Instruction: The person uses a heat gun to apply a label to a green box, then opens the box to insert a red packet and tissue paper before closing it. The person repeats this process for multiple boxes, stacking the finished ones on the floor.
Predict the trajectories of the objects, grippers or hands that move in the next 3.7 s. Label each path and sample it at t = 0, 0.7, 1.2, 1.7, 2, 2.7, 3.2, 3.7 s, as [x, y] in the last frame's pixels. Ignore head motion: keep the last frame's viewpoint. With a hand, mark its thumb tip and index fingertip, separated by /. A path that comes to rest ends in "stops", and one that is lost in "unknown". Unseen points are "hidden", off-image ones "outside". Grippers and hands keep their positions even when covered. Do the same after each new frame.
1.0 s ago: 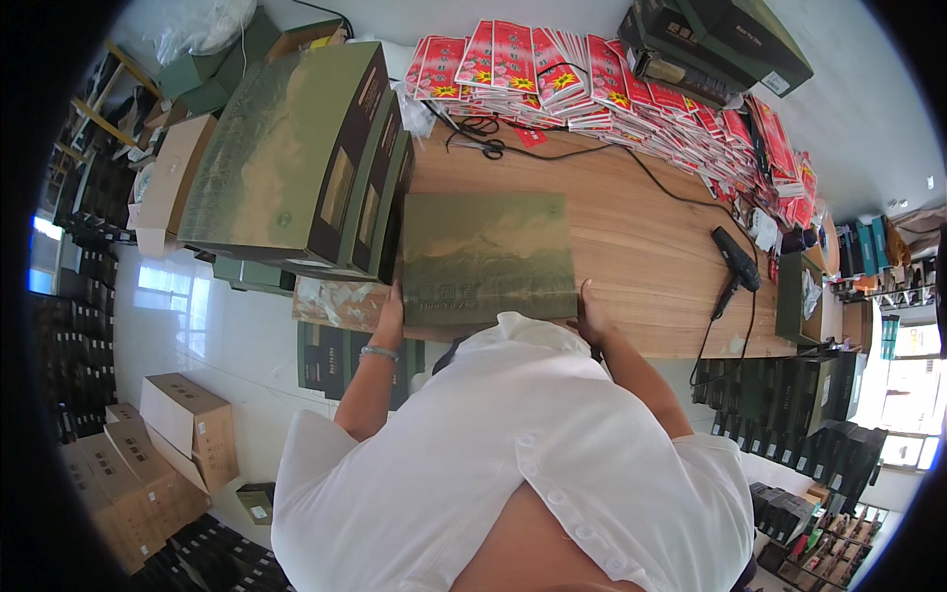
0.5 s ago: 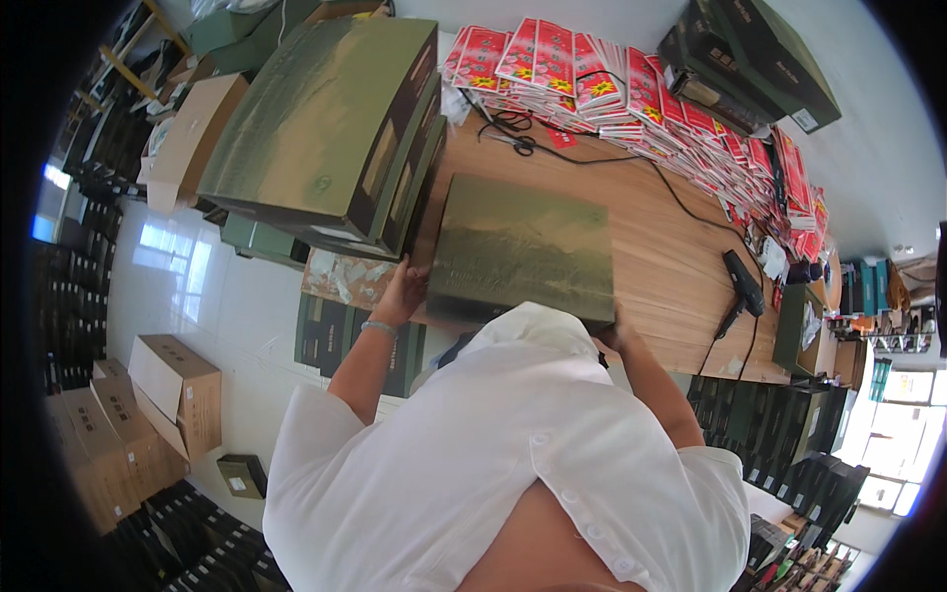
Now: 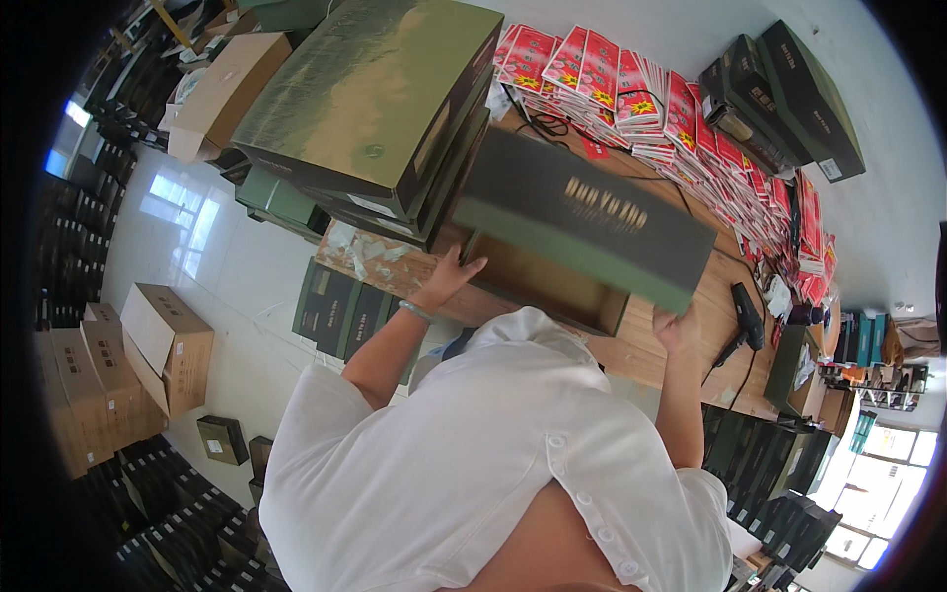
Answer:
green shoebox with hinged lid: [565, 244] [540, 227] [519, 202] [607, 256] [607, 256] hidden hidden hidden
left hand: [472, 262]/[467, 249] [429, 273]/[430, 254] [396, 253]/[387, 241] [627, 315]/[642, 283] [724, 389]/[733, 368] [793, 425]/[783, 421] [795, 425]/[782, 424] [793, 428]/[779, 431]
right hand: [682, 285]/[672, 276] [551, 205]/[561, 190] [647, 304]/[652, 292] [719, 444]/[714, 442] [717, 485]/[708, 486] [764, 503]/[748, 503] [773, 489]/[764, 481] [789, 490]/[775, 481]

